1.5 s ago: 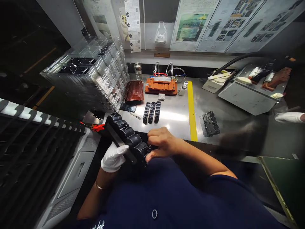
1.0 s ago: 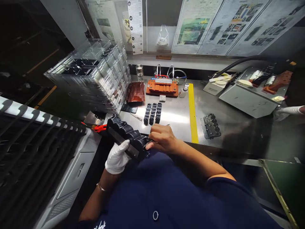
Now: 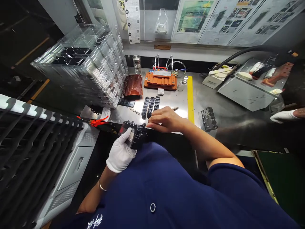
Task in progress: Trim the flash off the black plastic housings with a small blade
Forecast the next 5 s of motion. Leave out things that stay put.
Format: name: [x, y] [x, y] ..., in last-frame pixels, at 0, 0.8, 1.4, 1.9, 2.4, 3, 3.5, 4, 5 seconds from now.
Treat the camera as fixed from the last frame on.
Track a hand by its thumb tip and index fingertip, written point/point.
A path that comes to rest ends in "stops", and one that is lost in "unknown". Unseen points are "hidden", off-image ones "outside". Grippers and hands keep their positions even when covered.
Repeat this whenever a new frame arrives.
black plastic housing: [133, 134] [125, 128] [121, 129] [128, 130] [126, 129] [120, 126] [110, 130] [108, 130] [113, 128]
small trimming blade: [162, 116] [154, 123] [141, 125] [145, 126] [145, 126] [139, 122] [140, 128] [140, 128] [157, 128]
left hand: [129, 132]/[132, 126] [122, 131]/[121, 122] [122, 132]/[123, 117] [123, 130]/[126, 119] [124, 132]/[125, 121] [120, 132]/[118, 126] [122, 131]/[116, 121] [125, 131]/[114, 120] [132, 129]/[130, 128]
right hand: [147, 127]/[153, 127] [154, 127]/[154, 131] [140, 127]/[138, 132] [147, 128]/[142, 129] [147, 128]/[143, 128] [142, 117]/[139, 122] [140, 129]/[142, 138] [139, 129]/[152, 137] [144, 125]/[147, 131]

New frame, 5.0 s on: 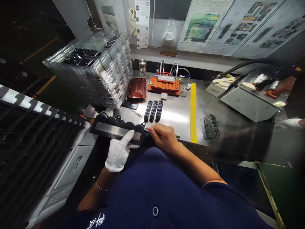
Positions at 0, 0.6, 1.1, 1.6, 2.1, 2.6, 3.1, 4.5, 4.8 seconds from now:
black plastic housing: [119, 130] [128, 130] [124, 128] [132, 131] [133, 131] [138, 132] stops
small trimming blade: [162, 133] [169, 131] [171, 132] [170, 129] [168, 131] [171, 126] [169, 125] [155, 135] [153, 136]
left hand: [137, 133]/[134, 131] [141, 134]/[140, 132] [136, 129]/[135, 127] [140, 132]/[141, 132] [140, 132]/[140, 132] [138, 132]/[140, 131] [139, 132]/[141, 131] [135, 133]/[133, 133] [133, 134]/[130, 134]
right hand: [149, 129]/[150, 135] [152, 138]/[161, 142] [158, 139]/[163, 143] [152, 139]/[160, 139] [155, 144]/[168, 144] [151, 152]/[159, 135] [150, 149]/[162, 138] [138, 141]/[147, 126] [137, 139]/[144, 126]

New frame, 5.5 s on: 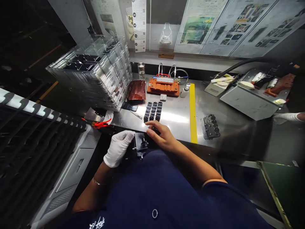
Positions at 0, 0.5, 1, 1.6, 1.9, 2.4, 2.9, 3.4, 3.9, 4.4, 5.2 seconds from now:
small trimming blade: [150, 128] [147, 134] [147, 136] [146, 141] [146, 139] [149, 131] [145, 135] [146, 136] [147, 136] [146, 138] [150, 145]
left hand: [135, 132]/[135, 136] [140, 136]/[141, 140] [138, 135]/[141, 136] [136, 136]/[138, 140] [137, 135]/[138, 140] [135, 134]/[137, 138] [135, 134]/[137, 137] [137, 133]/[138, 137] [136, 132]/[135, 136] [136, 133]/[135, 136] [139, 136]/[139, 139]
right hand: [147, 132]/[144, 127] [149, 134]/[142, 134] [148, 137]/[142, 133] [148, 143]/[140, 137] [148, 141]/[140, 137] [150, 130]/[147, 136] [146, 134]/[146, 141] [147, 135]/[147, 142] [150, 135]/[150, 143] [148, 138]/[149, 143] [146, 156]/[158, 149]

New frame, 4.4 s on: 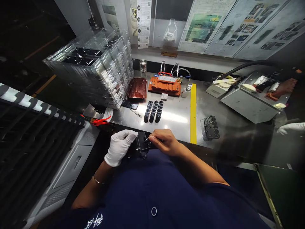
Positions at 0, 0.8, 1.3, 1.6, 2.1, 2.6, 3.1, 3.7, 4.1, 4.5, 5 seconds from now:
small trimming blade: [148, 139] [152, 146] [151, 138] [150, 136] [150, 142] [163, 134] [161, 135] [159, 137] [149, 141] [161, 141] [146, 138]
left hand: [138, 133]/[137, 136] [141, 136]/[140, 139] [138, 131]/[137, 136] [137, 129]/[137, 136] [139, 129]/[137, 135] [138, 125]/[138, 131] [138, 125]/[135, 135] [137, 126]/[135, 134] [137, 129]/[135, 135] [136, 126]/[135, 132] [137, 124]/[137, 130]
right hand: [150, 139]/[150, 144] [148, 157]/[159, 150] [147, 147]/[153, 141] [146, 145]/[150, 138] [149, 148]/[156, 148] [151, 133]/[149, 134] [149, 133]/[148, 135] [150, 137]/[150, 141] [151, 143]/[161, 149] [156, 149]/[155, 148] [146, 147]/[151, 144]

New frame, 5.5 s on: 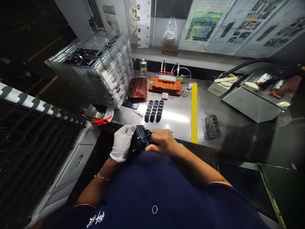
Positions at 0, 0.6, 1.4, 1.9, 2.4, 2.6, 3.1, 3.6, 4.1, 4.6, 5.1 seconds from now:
black plastic housing: [141, 138] [143, 128] [147, 132] [152, 129] [168, 112] [173, 115] [166, 109] stops
black plastic housing: [212, 127] [212, 127] [212, 127] [212, 127] [212, 127] [212, 127] [212, 127] [190, 124] [141, 133] [141, 141] [141, 141]
small trimming blade: [159, 134] [159, 127] [160, 132] [159, 137] [173, 132] [177, 135] [186, 140] [194, 145] [166, 121] [167, 123] [169, 122]
left hand: [136, 124]/[135, 132] [141, 129]/[139, 123] [142, 136]/[140, 131] [146, 134]/[145, 130] [143, 128]/[141, 123] [140, 132]/[137, 128] [143, 131]/[140, 128] [153, 129]/[149, 127] [141, 126]/[140, 120] [140, 133]/[139, 123] [142, 133]/[140, 123]
right hand: [144, 150]/[156, 145] [151, 127]/[149, 124] [152, 134]/[149, 127] [150, 142]/[147, 132] [165, 120]/[165, 122] [171, 117]/[172, 120] [196, 117]/[198, 117] [189, 126]/[191, 132] [161, 121]/[160, 123] [151, 119]/[153, 122] [153, 118]/[156, 122]

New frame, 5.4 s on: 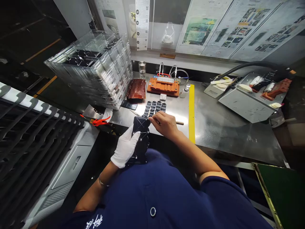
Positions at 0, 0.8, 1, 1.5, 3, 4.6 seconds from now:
black plastic housing: [140, 140] [139, 140] [138, 139] [136, 137] stops
small trimming blade: [166, 121] [166, 120] [165, 121] [163, 126] [165, 127] [162, 126]
left hand: [139, 132]/[138, 123] [138, 131]/[138, 123] [137, 130]/[137, 122] [135, 129]/[136, 121] [135, 129]/[135, 121] [135, 127]/[137, 120]
right hand: [150, 118]/[153, 122] [150, 116]/[153, 120] [151, 118]/[153, 122] [148, 126]/[152, 129] stops

